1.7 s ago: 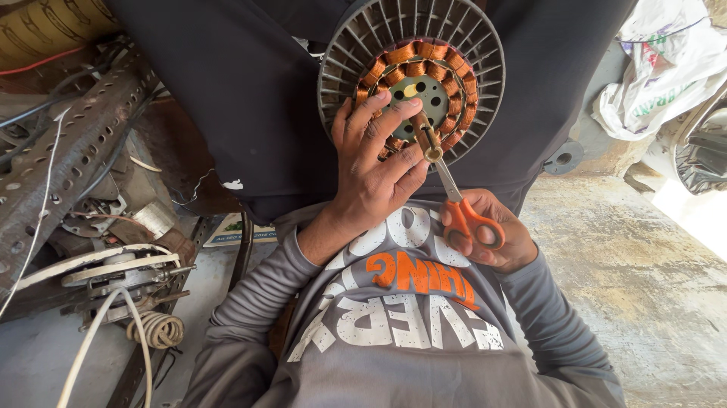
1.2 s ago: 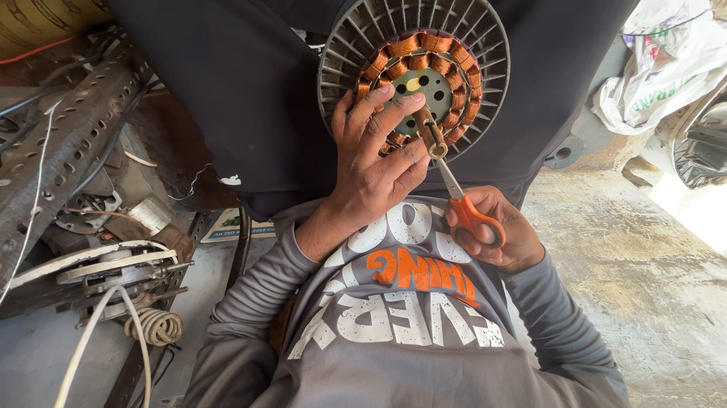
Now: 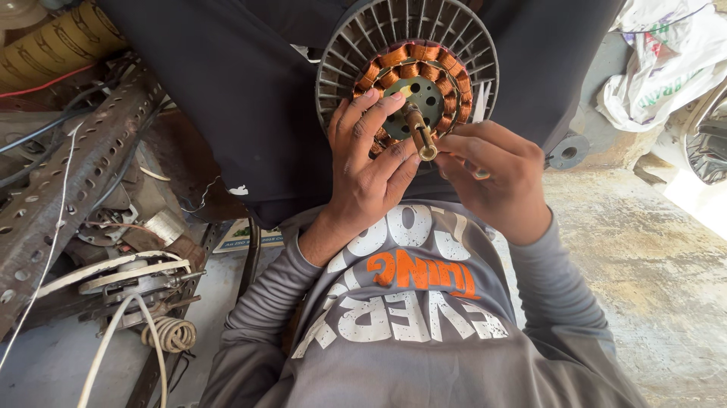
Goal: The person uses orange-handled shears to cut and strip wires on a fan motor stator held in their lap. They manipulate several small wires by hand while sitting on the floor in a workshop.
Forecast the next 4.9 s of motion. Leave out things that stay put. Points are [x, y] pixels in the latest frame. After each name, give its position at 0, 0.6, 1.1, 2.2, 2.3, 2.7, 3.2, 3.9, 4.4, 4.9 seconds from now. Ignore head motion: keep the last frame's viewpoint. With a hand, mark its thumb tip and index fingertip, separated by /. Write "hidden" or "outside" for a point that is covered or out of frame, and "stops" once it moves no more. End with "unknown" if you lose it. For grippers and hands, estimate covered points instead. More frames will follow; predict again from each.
right hand: [440, 157]/[443, 142] [426, 154]/[428, 137] [423, 151]/[431, 136] [422, 154]/[428, 146] [424, 153]/[427, 145] [431, 163]/[430, 154] [439, 161]/[440, 154] [430, 156]/[436, 146] [429, 161]/[440, 145] [435, 155]/[438, 145]

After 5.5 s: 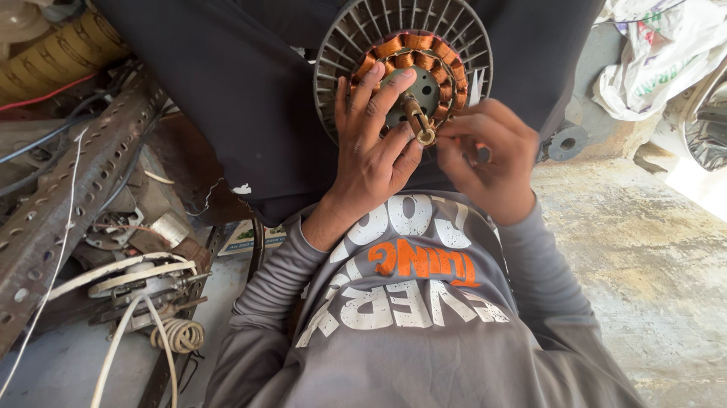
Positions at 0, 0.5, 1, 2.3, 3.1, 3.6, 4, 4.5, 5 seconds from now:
orange-handled scissors: [475, 95] [470, 132] [439, 180] [435, 175] [491, 133] [493, 138] [489, 129] [519, 155] [511, 135]
copper-wound fan motor stator: [410, 91] [406, 96] [407, 98] [413, 99] [411, 96] [414, 89] [413, 91] [333, 33] [383, 114]
left hand: [419, 138]/[411, 139] [419, 141]/[412, 139] [421, 140]/[412, 138] [428, 141]/[419, 136] [407, 147]/[402, 131] [412, 139]/[408, 131] [415, 120]/[420, 97] [299, 40]/[324, 8] [341, 103]/[354, 98]
right hand: [447, 143]/[452, 134] [455, 164]/[488, 124] [429, 209]/[444, 178] [430, 202]/[434, 174] [477, 161]/[499, 127] [484, 167]/[506, 133] [480, 162]/[500, 131] [503, 184]/[531, 153] [493, 170]/[521, 136]

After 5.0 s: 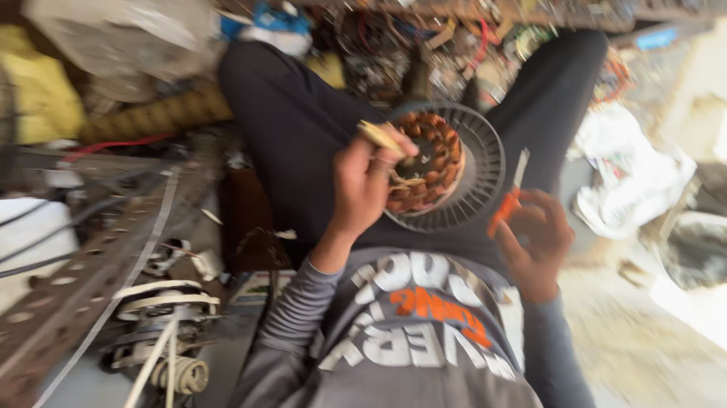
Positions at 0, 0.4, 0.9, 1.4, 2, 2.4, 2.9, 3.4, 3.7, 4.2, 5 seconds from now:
orange-handled scissors: [512, 195] [505, 199] [485, 220] [460, 243] [464, 243] [465, 241] [467, 239] [471, 238] [476, 243] [473, 232] [467, 196]
copper-wound fan motor stator: [418, 162] [434, 163] [433, 156] [432, 156] [432, 155] [431, 154] [432, 153] [434, 153] [436, 153] [435, 151] [431, 156]
left hand: [389, 150]/[397, 149] [442, 181]/[446, 167] [426, 197]/[421, 185] [439, 202]/[435, 199] [446, 202]/[443, 201] [446, 202]/[443, 202] [444, 202]/[443, 200] [443, 203]/[442, 202] [442, 199]/[440, 198] stops
right hand: [498, 222]/[521, 196] [493, 225]/[512, 198] [474, 246]/[481, 219] [465, 272]/[451, 251] [486, 269]/[456, 259] [485, 265]/[456, 256] [488, 262]/[458, 255] [488, 260]/[463, 254] [494, 269]/[467, 260] [491, 258]/[462, 245] [462, 199]/[465, 186]

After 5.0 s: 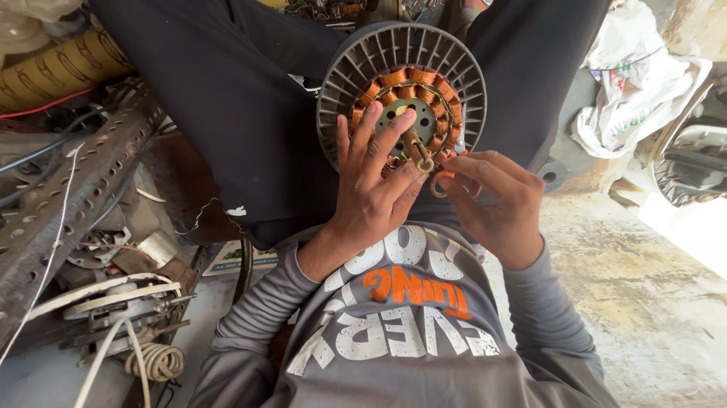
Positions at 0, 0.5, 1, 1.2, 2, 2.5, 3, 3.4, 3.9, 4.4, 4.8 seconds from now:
orange-handled scissors: [451, 172] [446, 179] [438, 185] [439, 186] [441, 186] [444, 184] [457, 157] [466, 156] [476, 171] [463, 185] [451, 184]
left hand: [425, 174]/[423, 170] [425, 176]/[423, 174] [428, 175]/[420, 176] [428, 173]/[419, 177] [432, 171]/[419, 173] [427, 163]/[430, 160] [433, 157]/[426, 157] [435, 154]/[431, 153] [428, 151]/[435, 139] stops
right hand: [446, 175]/[449, 162] [441, 166]/[441, 162] [441, 167]/[438, 159] [443, 166]/[443, 160] [440, 163]/[444, 160] [445, 162]/[450, 162] [461, 182]/[475, 167] [447, 187]/[484, 145] [461, 202]/[465, 168] [443, 214]/[456, 188] [438, 209]/[446, 182]

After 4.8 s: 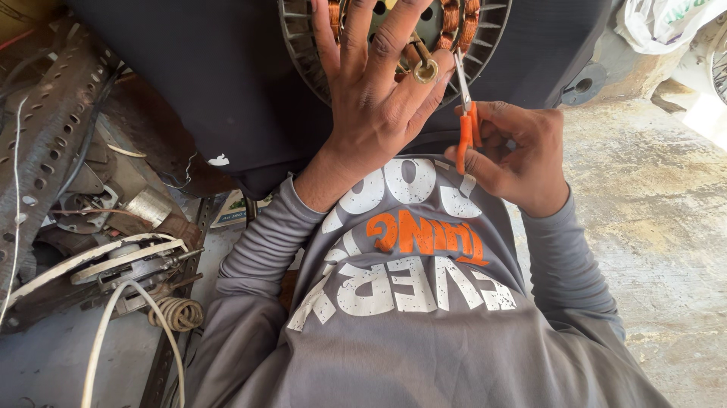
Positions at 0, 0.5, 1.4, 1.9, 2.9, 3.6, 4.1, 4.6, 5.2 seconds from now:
orange-handled scissors: [468, 113] [472, 114] [496, 60] [493, 62] [504, 88] [463, 115] [462, 156] [456, 155] [447, 154]
copper-wound fan motor stator: [406, 17] [408, 18] [409, 26] [415, 23] [409, 32] [404, 32] stops
left hand: [435, 71]/[445, 59] [439, 71]/[444, 60] [426, 99]/[422, 94] [420, 115]/[406, 104] [408, 95]/[397, 82] [412, 110]/[406, 106] stops
right hand: [451, 147]/[461, 111] [456, 146]/[469, 121] [481, 94]/[510, 93] [470, 101]/[507, 85] [488, 124]/[515, 100] [463, 162]/[472, 125] [492, 185]/[448, 165] [488, 183]/[444, 169] [472, 188]/[436, 165]

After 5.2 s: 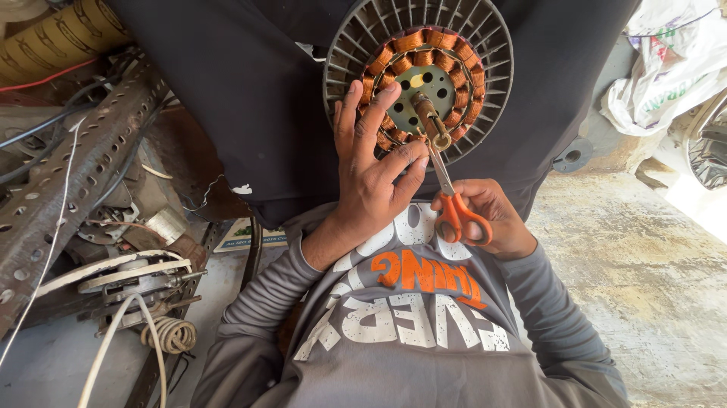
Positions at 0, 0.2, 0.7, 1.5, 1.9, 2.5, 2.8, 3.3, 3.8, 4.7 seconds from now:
orange-handled scissors: [451, 197] [450, 196] [454, 197] [461, 195] [464, 188] [493, 134] [497, 132] [494, 112] [500, 98] [491, 104]
left hand: [424, 159]/[423, 153] [425, 158]/[422, 155] [422, 151]/[417, 149] [423, 152]/[421, 150] [422, 150]/[418, 148] [428, 155]/[430, 146] [430, 152]/[425, 148] [430, 155]/[428, 148] [425, 152]/[425, 148] [431, 148]/[433, 141]
right hand: [472, 228]/[440, 207] [470, 228]/[439, 207] [475, 227]/[442, 207] [482, 226]/[450, 199] [472, 224]/[456, 186] [475, 166]/[500, 144] [477, 163]/[487, 155] [444, 149]/[437, 140] [447, 151]/[441, 141] [451, 157]/[458, 138]

